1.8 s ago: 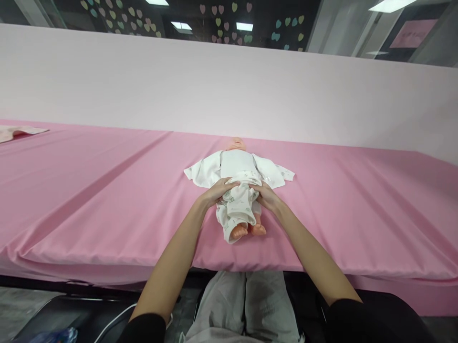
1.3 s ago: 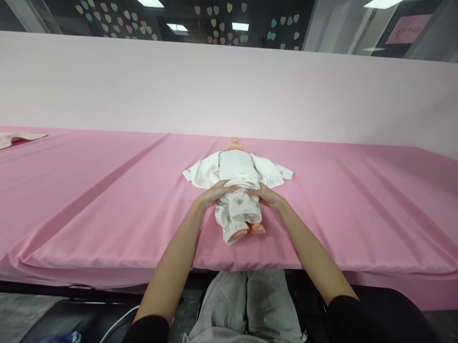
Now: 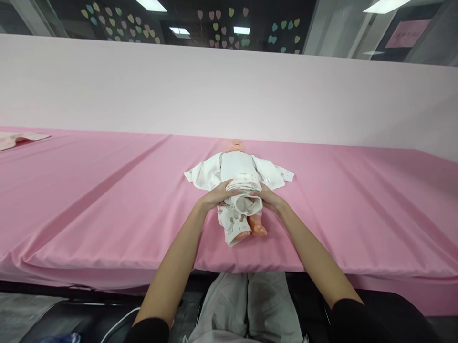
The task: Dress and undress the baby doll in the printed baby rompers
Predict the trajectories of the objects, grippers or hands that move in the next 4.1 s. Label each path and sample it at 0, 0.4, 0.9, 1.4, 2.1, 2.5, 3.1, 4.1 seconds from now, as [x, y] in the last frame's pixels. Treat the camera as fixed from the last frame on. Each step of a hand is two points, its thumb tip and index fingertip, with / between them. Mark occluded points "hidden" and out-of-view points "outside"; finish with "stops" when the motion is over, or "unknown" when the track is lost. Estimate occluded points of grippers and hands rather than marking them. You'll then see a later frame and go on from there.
right hand: [249, 192]/[245, 185] [248, 194]/[244, 184] [256, 195]/[247, 183] [251, 198]/[246, 181] [254, 196]/[247, 182] [263, 199]/[250, 183] [249, 218]/[244, 180] [243, 196]/[244, 187]

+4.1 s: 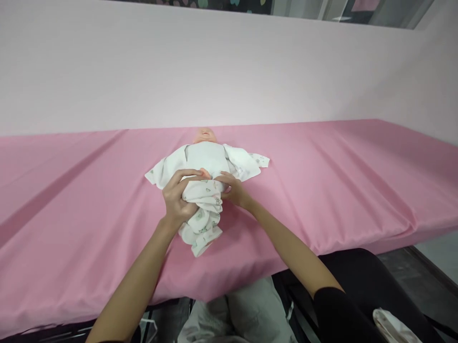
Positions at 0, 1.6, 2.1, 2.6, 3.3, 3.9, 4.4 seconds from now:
white printed baby pants: [203, 212] [207, 194] [208, 203] [209, 212] [214, 203] [219, 212] [218, 214]
left hand: [203, 189]/[208, 179] [229, 218]/[227, 220] [218, 201]/[213, 201] [229, 201]/[230, 185] [246, 218]/[255, 208] [217, 185]/[213, 187] [213, 190]/[204, 190]

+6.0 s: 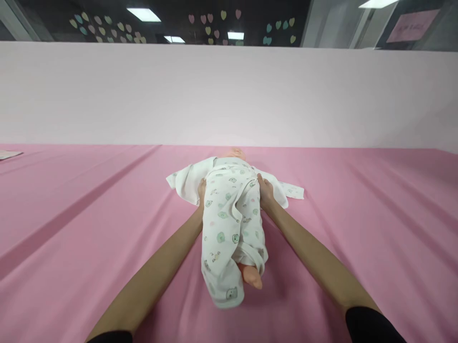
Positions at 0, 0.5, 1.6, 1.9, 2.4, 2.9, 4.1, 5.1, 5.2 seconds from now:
baby doll: [233, 195] [243, 201] [240, 204] stops
white printed baby pants: [231, 227] [252, 246] [248, 238] stops
white printed baby top: [230, 170] [230, 170] [230, 170] [235, 183] [235, 182] [234, 186] [237, 185] stops

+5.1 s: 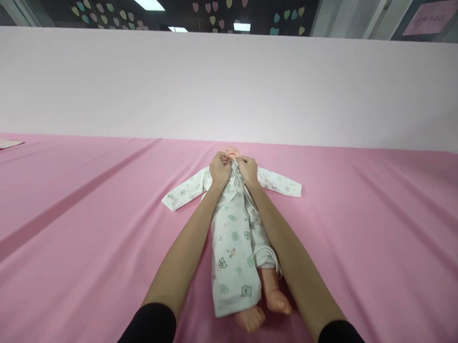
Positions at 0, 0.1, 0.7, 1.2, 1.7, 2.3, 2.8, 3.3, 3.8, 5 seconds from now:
left hand: [229, 163]/[230, 158] [227, 165]/[230, 159] [228, 167]/[233, 157] [225, 166]/[229, 155] [230, 165]/[233, 158] [228, 172]/[232, 177] [231, 173]/[234, 174] [233, 167]/[235, 166] [230, 169]/[234, 168] [236, 171]/[235, 160]
right hand: [238, 159]/[234, 165] [240, 161]/[233, 166] [234, 163]/[232, 162] [234, 164]/[233, 165] [238, 161]/[236, 162] [238, 173]/[239, 174] [242, 172]/[244, 174] [240, 167]/[244, 170] [236, 173]/[240, 172] [237, 174]/[238, 175]

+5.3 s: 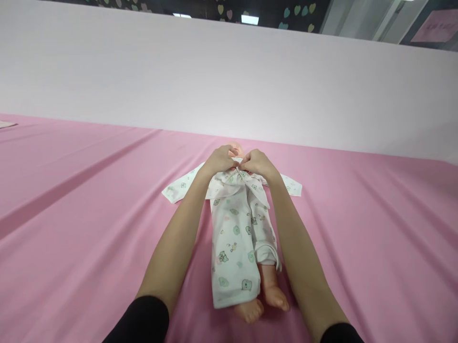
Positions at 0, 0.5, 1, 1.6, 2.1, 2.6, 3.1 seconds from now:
left hand: [237, 166]/[238, 155] [237, 166]/[239, 156] [234, 180]/[244, 168] [240, 173]/[246, 162] [242, 173]/[245, 162] [246, 172]/[247, 161] [238, 176]/[246, 163]
right hand: [242, 170]/[243, 171] [245, 167]/[243, 166] [242, 185]/[249, 182] [249, 173]/[244, 161] [250, 174]/[244, 160] [246, 178]/[242, 165] [246, 177]/[244, 165]

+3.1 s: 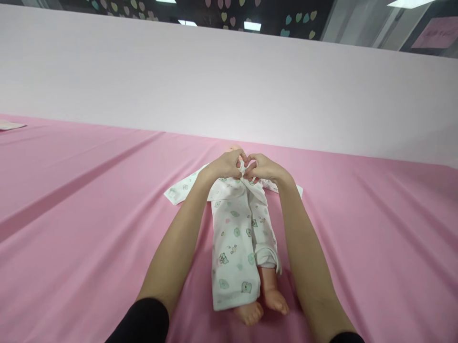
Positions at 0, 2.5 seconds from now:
left hand: [239, 177]/[247, 165] [211, 206]/[215, 196]
right hand: [247, 179]/[245, 167] outside/[215, 303]

